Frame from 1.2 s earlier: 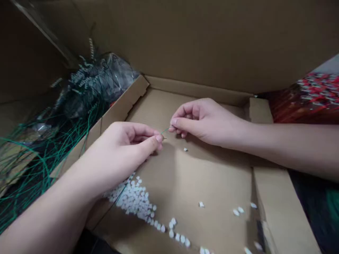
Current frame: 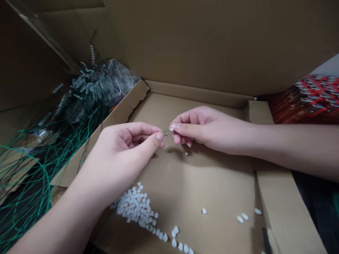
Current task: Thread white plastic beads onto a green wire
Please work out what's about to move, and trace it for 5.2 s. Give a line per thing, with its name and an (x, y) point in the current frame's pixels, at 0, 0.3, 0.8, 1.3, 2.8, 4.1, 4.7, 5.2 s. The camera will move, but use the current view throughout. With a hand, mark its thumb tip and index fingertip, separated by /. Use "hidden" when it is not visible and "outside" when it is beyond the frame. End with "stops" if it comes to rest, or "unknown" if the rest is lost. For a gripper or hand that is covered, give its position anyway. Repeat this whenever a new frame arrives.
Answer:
green wire: (166, 131) (166, 130) (166, 130) (167, 131) (164, 124) (167, 127) (162, 124) (164, 126)
left hand: (170, 141)/(167, 136) (170, 141)/(171, 134) (170, 138)/(170, 135) (172, 138)/(173, 137) (165, 130)/(165, 131) (160, 133)/(165, 128) (157, 130)/(163, 131) (161, 133)/(166, 131)
right hand: (167, 131)/(176, 143) (164, 133)/(175, 143) (164, 136)/(176, 144) (164, 133)/(182, 146) (164, 127)/(185, 134) (168, 122)/(177, 129) (165, 118)/(174, 130) (165, 125)/(174, 131)

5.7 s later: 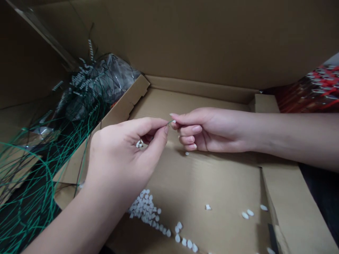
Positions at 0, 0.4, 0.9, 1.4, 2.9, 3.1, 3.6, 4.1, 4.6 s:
green wire: (168, 123) (169, 123) (168, 123) (168, 123) (168, 125) (168, 125) (170, 127) (170, 130) (171, 131)
left hand: (166, 129)/(170, 129) (166, 131)/(170, 131) (164, 130)/(170, 130) (164, 130)/(169, 128) (167, 131)/(169, 134) (167, 130)/(170, 134) (170, 133)/(172, 135) (174, 133)/(163, 121) (176, 135)/(168, 125)
right hand: (167, 120)/(176, 127) (166, 120)/(178, 127) (166, 121)/(178, 127) (168, 123)/(176, 127) (167, 120)/(177, 127) (165, 123)/(176, 129) (165, 120)/(178, 132) (165, 118)/(179, 138) (162, 121)/(178, 141)

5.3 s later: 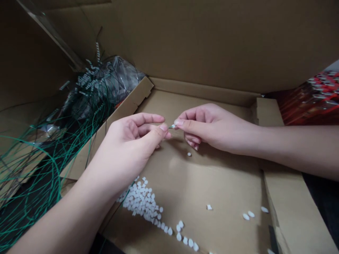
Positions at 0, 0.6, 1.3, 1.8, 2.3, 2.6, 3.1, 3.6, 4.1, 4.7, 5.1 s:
green wire: (169, 128) (171, 130) (171, 129) (172, 128) (172, 130) (171, 129) (172, 129) (172, 129) (172, 131) (173, 132) (174, 136)
left hand: (174, 127)/(165, 121) (176, 124)/(168, 123) (174, 123)/(167, 122) (178, 132)/(172, 126) (174, 129)/(177, 139) (174, 127)/(176, 138) (175, 128)/(176, 141) (175, 128)/(176, 143) (175, 134)/(175, 141) (182, 135)/(175, 130) (181, 139)/(183, 141)
right hand: (168, 126)/(180, 136) (167, 129)/(177, 140) (168, 127)/(178, 141) (167, 125)/(180, 140) (168, 126)/(181, 141) (168, 130)/(182, 141) (167, 128)/(180, 142) (168, 128)/(181, 142) (166, 134)/(178, 142) (166, 136)/(178, 146) (170, 133)/(180, 141)

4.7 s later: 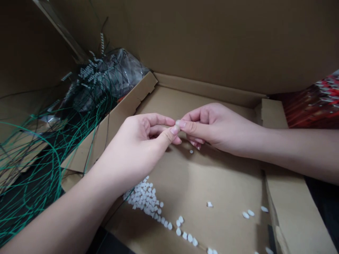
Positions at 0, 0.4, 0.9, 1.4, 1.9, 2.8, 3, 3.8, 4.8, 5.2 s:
green wire: (177, 128) (178, 132) (174, 152) (164, 163) (151, 166) (144, 163) (144, 162) (148, 172) (143, 180) (142, 183)
white plastic bead: hidden hidden (167, 175) (156, 185) hidden hidden hidden hidden hidden hidden
white plastic bead: (191, 151) (191, 151) (191, 151) (191, 151) (191, 151) hidden hidden (184, 125) stops
left hand: (186, 131)/(178, 126) (185, 135)/(187, 137) (176, 158)/(177, 170) (185, 133)/(183, 142) (180, 138)/(177, 139) (176, 128)/(170, 130) (173, 127)/(170, 129) (183, 129)/(184, 127) (186, 123)/(185, 129) (187, 125)/(188, 132)
right hand: (170, 131)/(181, 142) (173, 129)/(183, 138) (181, 109)/(192, 119) (176, 124)/(182, 130) (173, 131)/(187, 136) (187, 163)/(189, 146) (190, 161)/(192, 150) (175, 119)/(194, 135) (177, 120)/(195, 137) (177, 120)/(191, 136)

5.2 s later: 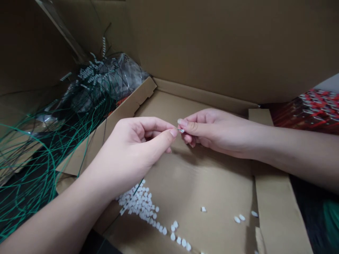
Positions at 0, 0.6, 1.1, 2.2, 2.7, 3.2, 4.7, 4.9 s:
left hand: (183, 131)/(184, 137) (183, 135)/(186, 138) (184, 140)/(187, 138) (186, 139)/(188, 137) (187, 139)/(189, 139) (186, 140)/(190, 139) (179, 136)/(181, 133) (178, 138)/(181, 133)

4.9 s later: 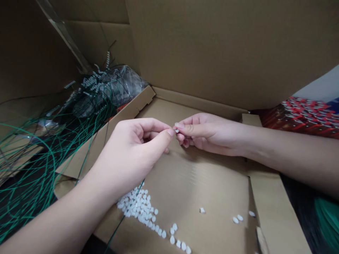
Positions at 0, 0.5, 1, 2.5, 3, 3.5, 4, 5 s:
green wire: (141, 187) (141, 186) (143, 186) (139, 183) (132, 191) (130, 195) (127, 204) (138, 189)
left hand: (176, 138)/(179, 135) (178, 135)/(178, 138) (179, 142)/(181, 140) (172, 141)/(165, 154) (174, 137)/(172, 142) (173, 135)/(173, 141) (172, 132)/(172, 141) (178, 137)/(175, 147)
right hand: (173, 131)/(179, 139) (173, 130)/(180, 138) (173, 133)/(177, 139) (168, 140)/(180, 147) (171, 134)/(180, 146) (170, 135)/(178, 146) (169, 133)/(178, 146) (168, 135)/(177, 143)

